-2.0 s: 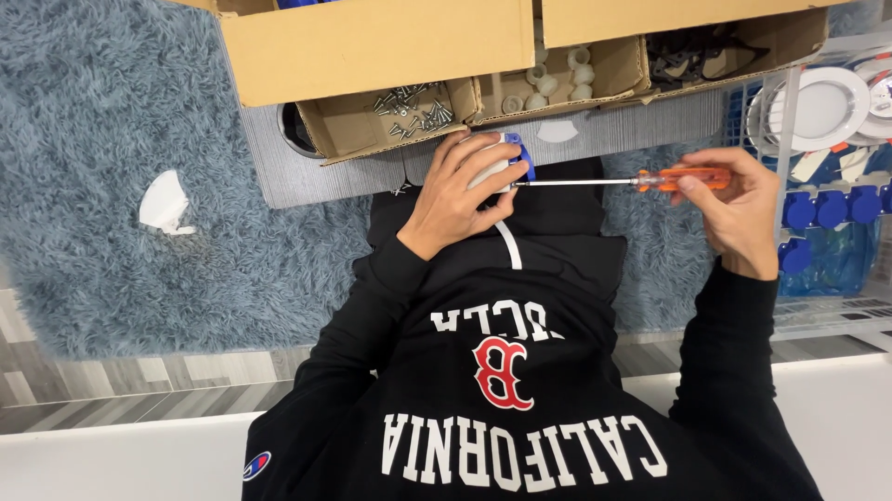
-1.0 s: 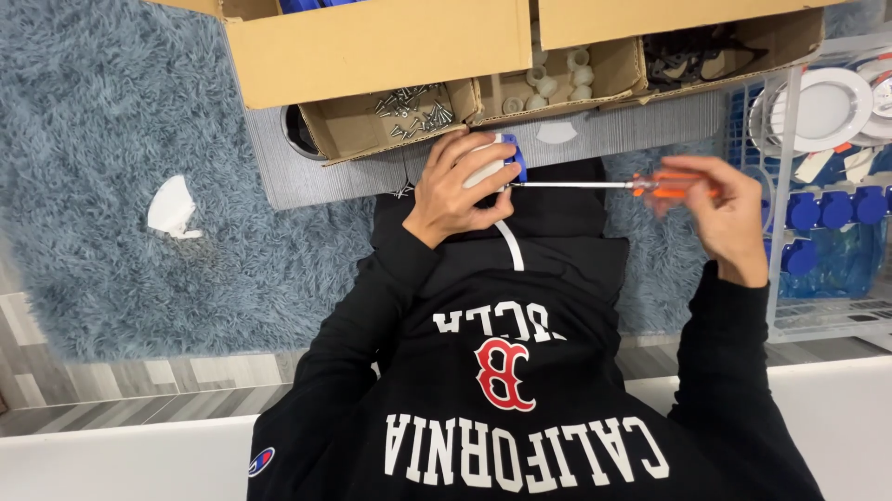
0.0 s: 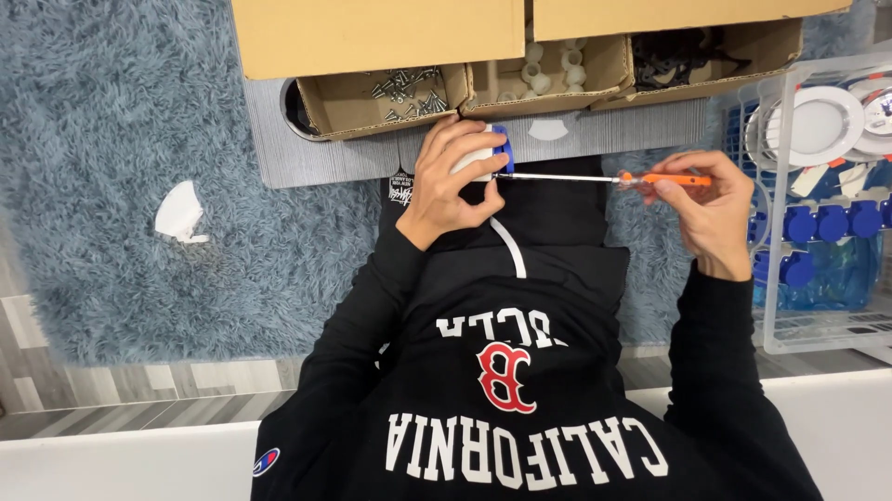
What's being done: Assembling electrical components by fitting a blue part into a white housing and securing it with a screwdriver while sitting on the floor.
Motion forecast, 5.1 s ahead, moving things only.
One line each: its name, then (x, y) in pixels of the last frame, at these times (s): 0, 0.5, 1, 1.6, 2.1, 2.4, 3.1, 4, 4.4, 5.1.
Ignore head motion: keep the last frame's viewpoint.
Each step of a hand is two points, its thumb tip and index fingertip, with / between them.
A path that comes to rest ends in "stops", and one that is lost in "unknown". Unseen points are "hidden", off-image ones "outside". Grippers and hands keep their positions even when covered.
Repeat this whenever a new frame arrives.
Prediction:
orange-handled screwdriver: (623, 180) (625, 183) (639, 184) (510, 235) (507, 237) (505, 241) (556, 232) (556, 232) (505, 247) (569, 219)
blue socket with flip lid: (502, 147) (502, 147) (496, 143) (493, 155) (499, 146) (511, 149) (538, 208) (451, 195) (424, 183) (422, 188)
white plastic housing: (475, 153) (474, 153) (468, 149) (460, 155) (473, 147) (453, 141) (463, 153) stops
black rubber gasket: hidden hidden hidden hidden hidden hidden (554, 208) (700, 163) hidden hidden
left hand: (492, 179)/(504, 163) (494, 179)/(503, 165) (500, 171)/(507, 162) (375, 107)/(363, 116) (490, 167)/(519, 141) (504, 172)/(522, 156) (552, 239)/(548, 168) (414, 196)/(461, 148) (378, 159)/(431, 145) (389, 172)/(422, 151)
right hand: (659, 185)/(674, 169) (660, 181)/(664, 166) (674, 196)/(683, 179) (536, 241)/(534, 229) (533, 243)/(528, 228) (539, 217)/(535, 205) (562, 191)/(556, 180) (676, 117)/(665, 122) (512, 252)/(504, 235) (583, 236)/(574, 213)

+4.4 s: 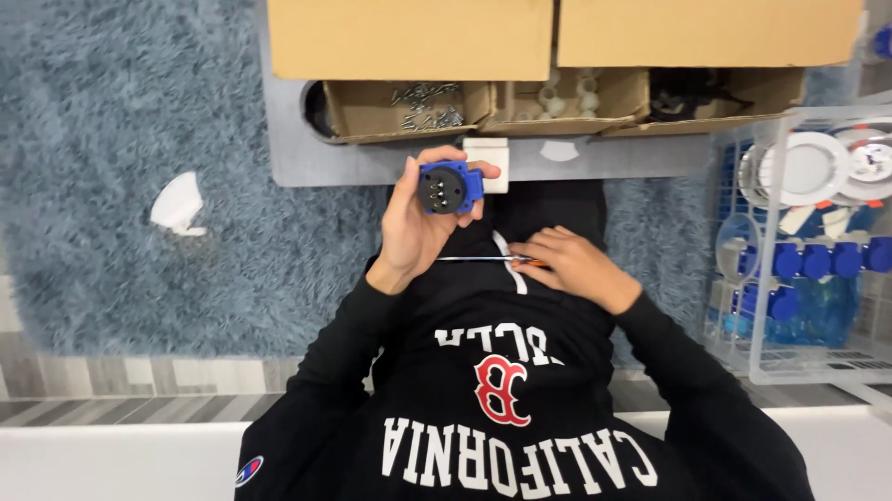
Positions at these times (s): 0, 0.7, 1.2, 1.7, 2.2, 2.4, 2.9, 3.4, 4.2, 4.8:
orange-handled screwdriver: (516, 259) (584, 234) (573, 238) (559, 239) (561, 237) (560, 236) (568, 245) (556, 250) (564, 242) (555, 254)
blue socket with flip lid: (449, 188) (450, 192) (449, 193) (428, 185) (440, 190) (445, 192) (451, 183) (422, 175) (440, 175) (444, 180)
left hand: (406, 162)/(457, 152) (418, 174)/(451, 158) (435, 169)/(459, 175) (399, 155)/(432, 163) (417, 156)/(450, 165) (420, 153)/(453, 168) (424, 158)/(460, 163) (386, 143)/(436, 146) (407, 137)/(447, 148) (417, 145)/(454, 158)
right hand: (520, 264)/(514, 248) (594, 252)/(588, 230) (582, 257)/(576, 232) (565, 247)/(561, 231) (567, 241)/(565, 227) (576, 237)/(568, 231) (571, 252)/(567, 230) (576, 253)/(556, 238) (568, 248)/(564, 228) (567, 254)/(547, 239)

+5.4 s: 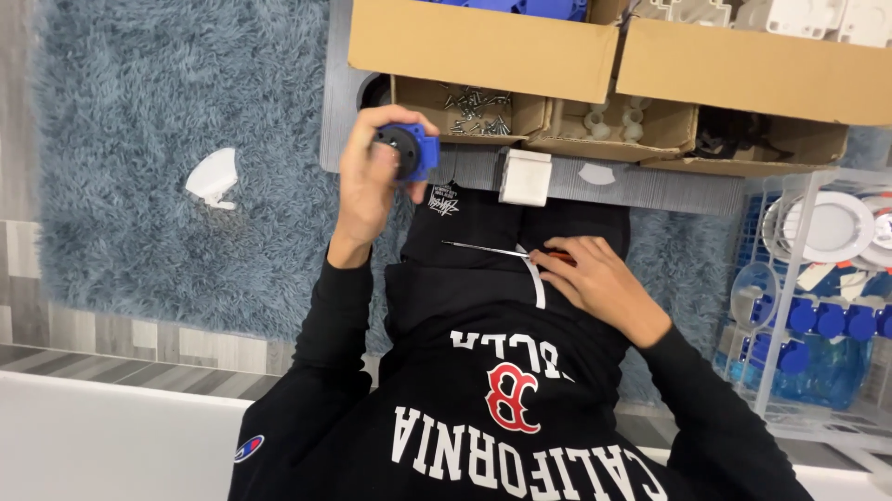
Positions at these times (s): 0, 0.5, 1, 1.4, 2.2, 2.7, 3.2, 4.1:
blue socket with flip lid: (407, 152) (423, 160) (425, 164) (434, 165) (437, 181) (470, 186) (488, 201) (493, 199)
left hand: (379, 149)/(408, 119) (445, 201)/(438, 127) (408, 172)/(453, 142) (395, 172)/(449, 125) (396, 156)/(456, 132) (436, 168)/(487, 139) (484, 198)/(499, 148) (463, 162)/(517, 172)
right hand: (544, 273)/(533, 257) (717, 445)/(710, 416) (750, 318)/(756, 303) (794, 309)/(815, 296) (699, 290)/(758, 276) (500, 204)/(498, 181) (471, 225)/(485, 165) (522, 224)/(534, 139)

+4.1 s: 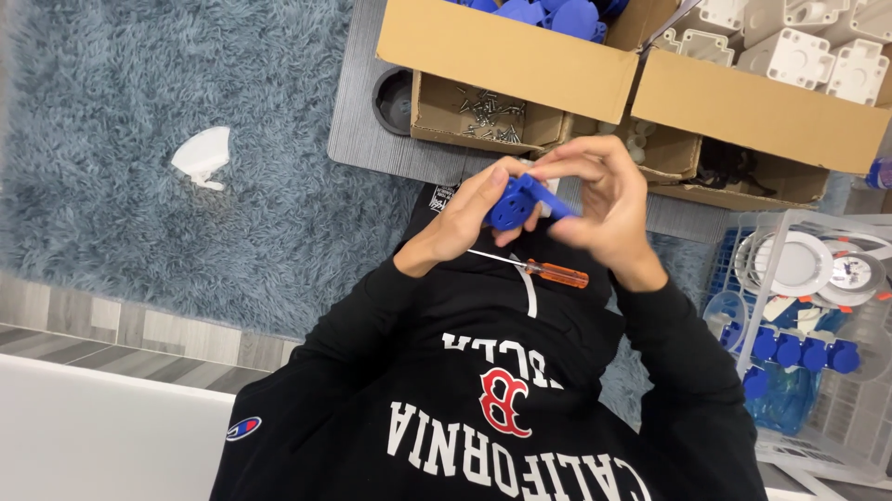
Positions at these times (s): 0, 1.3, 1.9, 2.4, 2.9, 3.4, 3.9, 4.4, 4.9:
blue socket with flip lid: (519, 205) (545, 189) (544, 189) (549, 185) hidden hidden hidden hidden hidden
white plastic housing: (548, 188) (548, 188) (548, 188) (548, 188) (548, 188) (538, 194) (586, 214) (575, 204) (595, 204)
left hand: (497, 164)/(544, 182) (535, 207)/(539, 146) (539, 217)/(543, 150) (537, 202)/(554, 160) unknown
right hand: (545, 231)/(564, 152) (561, 201)/(568, 178) (572, 203)/(580, 164) (570, 198)/(581, 185) (565, 206)/(579, 175) (521, 214)/(528, 181) (560, 238)/(612, 195) (567, 254)/(624, 187) (582, 243)/(607, 175)

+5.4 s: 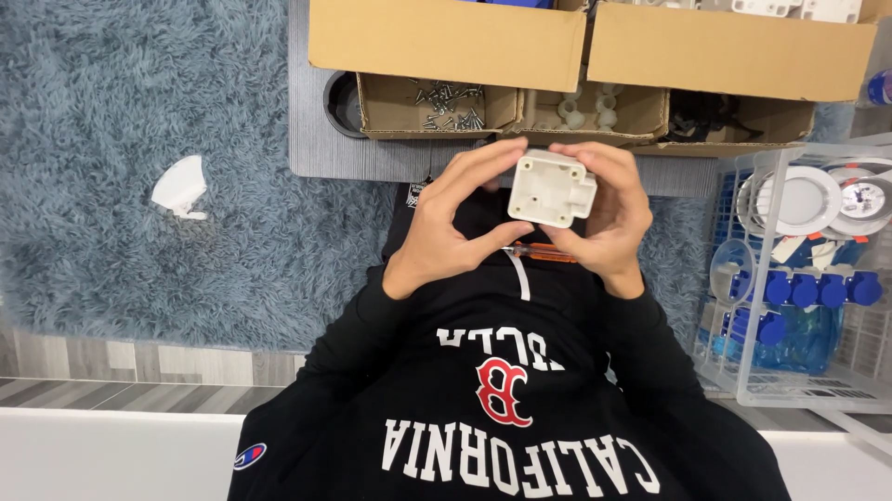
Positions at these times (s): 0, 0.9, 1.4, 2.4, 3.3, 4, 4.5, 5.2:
white plastic housing: (551, 189) (526, 184) (529, 187) (533, 186) (531, 187) (531, 187) (529, 185) (524, 187)
left hand: (535, 224)/(524, 150) (528, 228)/(504, 157) stops
right hand: (531, 217)/(577, 154) (529, 221)/(570, 144) (503, 216)/(568, 156) (503, 217)/(564, 158) (505, 217)/(563, 158) (504, 217)/(562, 158) (497, 215)/(555, 158) (495, 218)/(551, 160)

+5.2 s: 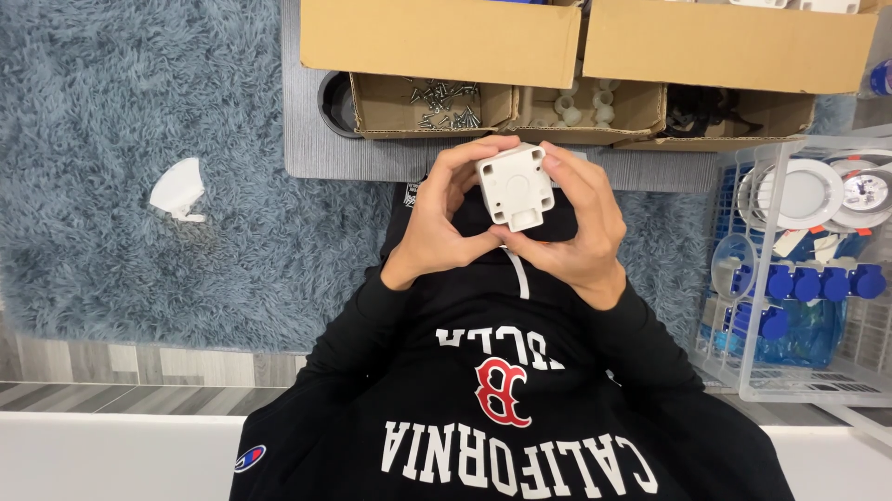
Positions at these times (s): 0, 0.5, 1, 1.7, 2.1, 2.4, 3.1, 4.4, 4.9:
white plastic housing: (516, 185) (513, 185) (509, 187) (513, 189) (513, 189) (512, 189) (521, 200) outside hidden
left hand: (520, 229)/(497, 152) (520, 228)/(495, 152) (522, 228)/(494, 156) (522, 228)/(500, 158) (523, 229)/(498, 155) (523, 230)/(494, 152) (533, 232)/(503, 157) (508, 217)/(505, 173) (513, 212)/(513, 177)
right hand: (492, 216)/(547, 157) (495, 218)/(548, 154) (504, 221)/(547, 150) (522, 223)/(539, 154) (528, 222)/(534, 163) (544, 217)/(524, 179) (573, 188)/(510, 198) (725, 27)/outside unknown

